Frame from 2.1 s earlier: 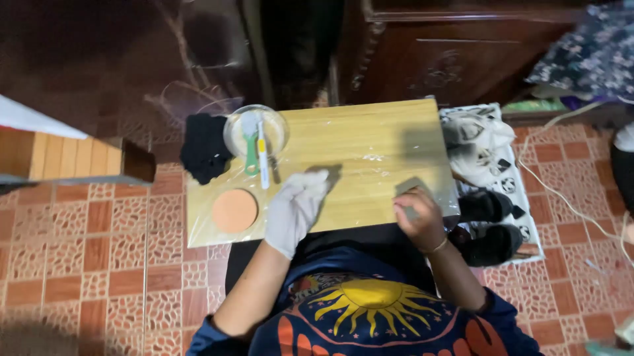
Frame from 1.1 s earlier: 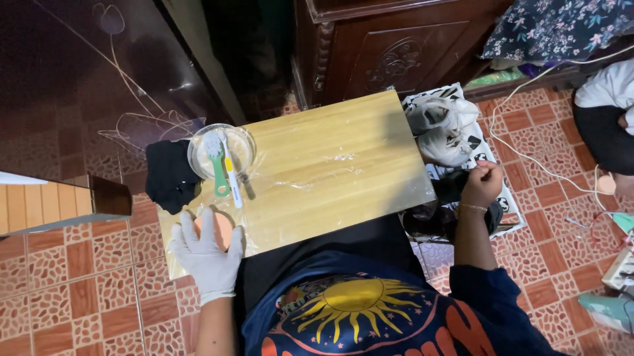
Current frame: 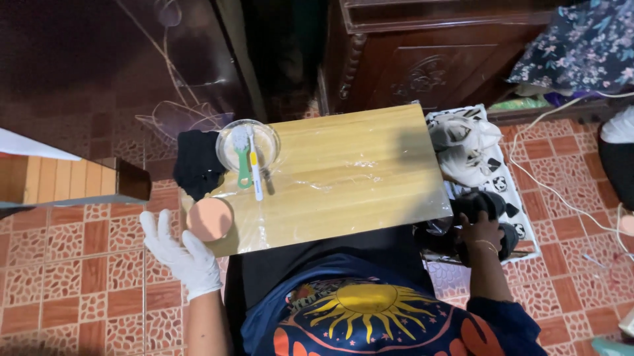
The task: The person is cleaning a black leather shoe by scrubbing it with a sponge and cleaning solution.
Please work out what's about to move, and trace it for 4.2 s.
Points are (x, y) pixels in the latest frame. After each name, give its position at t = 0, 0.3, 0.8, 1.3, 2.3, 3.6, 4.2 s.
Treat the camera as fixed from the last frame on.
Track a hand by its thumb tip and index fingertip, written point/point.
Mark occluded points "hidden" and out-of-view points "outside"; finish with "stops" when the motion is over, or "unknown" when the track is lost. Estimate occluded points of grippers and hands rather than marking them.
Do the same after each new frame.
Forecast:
black leather loafer: (495, 241) (487, 245) (476, 242) (408, 251) (299, 194) (302, 187) (300, 189)
black leather loafer: (474, 207) (471, 207) (488, 211) (486, 168) (356, 175) (482, 235) (481, 234)
left hand: (187, 236)/(163, 214) (191, 233)/(169, 211) (180, 240)/(157, 216) (175, 242)/(154, 218) (327, 247)/(308, 198) (327, 234)/(317, 205) (324, 235)/(310, 199)
right hand: (461, 213)/(477, 218) (458, 212)/(471, 219) (495, 211)/(503, 215) (469, 203)/(491, 195) (375, 187)/(393, 161) (502, 248)/(512, 252) (504, 240)/(512, 248)

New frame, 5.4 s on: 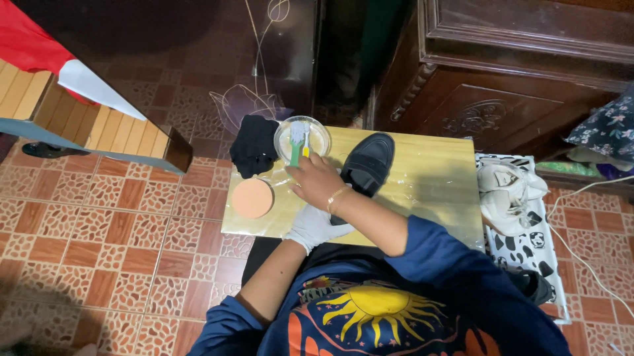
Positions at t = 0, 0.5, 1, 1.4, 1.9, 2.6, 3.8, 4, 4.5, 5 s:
black leather loafer: (363, 173) (361, 174) (363, 172) (363, 171) (362, 174) (364, 173) (361, 193) (365, 182) (370, 181) (370, 181)
green scrub brush: (296, 143) (296, 143) (296, 143) (292, 149) (294, 149) (294, 148) (376, 141) (390, 167) (376, 193) (363, 202)
left hand: (350, 228)/(345, 196) (349, 224)/(347, 204) (354, 227)/(347, 193) (352, 225)/(350, 201) (354, 228)/(348, 203) (354, 226)/(347, 200) (358, 216)/(342, 183) (344, 196)/(339, 177) (343, 205)/(338, 181) (347, 207)/(340, 182)
right hand: (291, 186)/(288, 170) (308, 182)/(298, 163) (325, 165)/(314, 153) (296, 163)/(298, 147) (312, 162)/(304, 154) (309, 163)/(300, 152) (384, 154)/(378, 143) (407, 185)/(398, 170) (386, 212)/(378, 197) (375, 216)/(370, 209)

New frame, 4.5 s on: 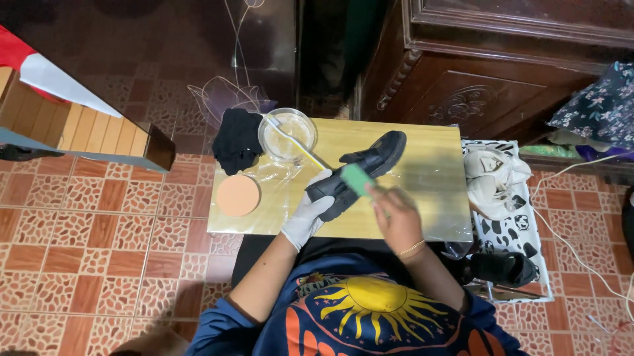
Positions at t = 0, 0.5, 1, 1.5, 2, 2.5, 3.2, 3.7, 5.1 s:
green scrub brush: (365, 186) (352, 195) (364, 184) (349, 189) (344, 187) (337, 194) (359, 177) (339, 196) (331, 189)
left hand: (332, 199)/(326, 174) (336, 201)/(328, 175) (340, 200)/(331, 177) (338, 205)/(327, 176) (340, 207)/(329, 173) (338, 203)/(331, 185) (337, 204)/(327, 172) (335, 205)/(328, 172) (344, 208)/(333, 180)
right hand: (375, 204)/(367, 190) (364, 209)/(359, 201) (374, 201)/(367, 186) (360, 202)/(356, 192) (359, 200)/(350, 189) (350, 204)/(342, 194) (366, 178)/(373, 173) (339, 191)/(354, 190) (330, 183)/(346, 180)

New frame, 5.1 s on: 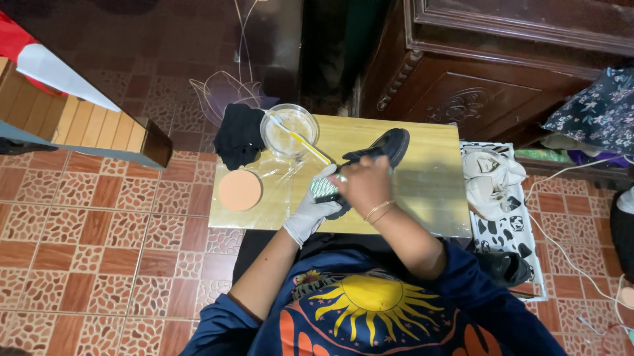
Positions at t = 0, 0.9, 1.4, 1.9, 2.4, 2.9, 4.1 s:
green scrub brush: (332, 187) (350, 179) (344, 191) (333, 185) (354, 178) (344, 194) (362, 192)
left hand: (346, 204)/(336, 177) (345, 208)/(330, 170) (343, 205)/(330, 172) (347, 202)/(333, 168) (343, 203)/(328, 169) (344, 207)/(332, 170) (332, 188)/(332, 168)
right hand: (331, 180)/(348, 178) (351, 178)/(365, 180) (348, 185)/(361, 187) (335, 181)/(350, 178) (358, 175)/(373, 178) (347, 189)/(359, 190) (365, 186)/(374, 190)

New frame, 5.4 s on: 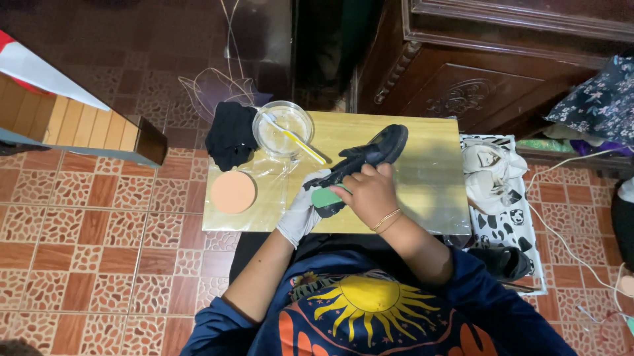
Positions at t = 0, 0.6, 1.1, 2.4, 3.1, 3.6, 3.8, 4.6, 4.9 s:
green scrub brush: (332, 197) (344, 185) (360, 169) (386, 160) (366, 183) (371, 178) (355, 195) (391, 159) (386, 165)
left hand: (321, 186)/(324, 179) (334, 197)/(324, 173) (336, 198)/(326, 175) (332, 191)/(326, 170) (331, 191)/(322, 169) (331, 192)/(324, 168) (331, 195)/(323, 172) (334, 199)/(323, 175) (334, 203)/(324, 175)
right hand: (335, 189)/(348, 188) (349, 181)/(363, 183) (364, 164)/(378, 169) (392, 157)/(403, 166) (368, 179)/(375, 179) (371, 173)/(381, 181) (356, 190)/(366, 190) (395, 154)/(408, 168) (382, 164)/(400, 177)

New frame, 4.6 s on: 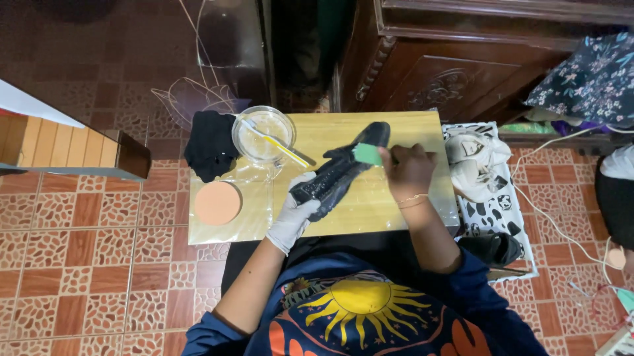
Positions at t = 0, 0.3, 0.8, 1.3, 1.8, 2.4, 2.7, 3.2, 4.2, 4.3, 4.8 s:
black leather loafer: (340, 171) (343, 171) (344, 172) (325, 193) (327, 192) (328, 193) (328, 194) (325, 192) (324, 189) stops
green scrub brush: (374, 156) (370, 163) (378, 160) (383, 166) (370, 185) (372, 177) (371, 179) (392, 167) (370, 181) (355, 195) (380, 163)
left hand: (321, 202)/(308, 179) (321, 206)/(309, 178) (329, 208)/(314, 181) (296, 216)/(287, 192) (300, 219)/(293, 190) (304, 224)/(296, 192) (303, 222)/(294, 193) (296, 211)/(287, 185) stops
right hand: (378, 151)/(393, 164) (366, 163)/(385, 173) (384, 158)/(394, 167) (391, 161)/(399, 171) (373, 177)/(386, 185) (384, 166)/(394, 178) (382, 172)/(390, 181) (398, 162)/(407, 171) (373, 175)/(389, 176) (356, 189)/(370, 188) (385, 161)/(401, 166)

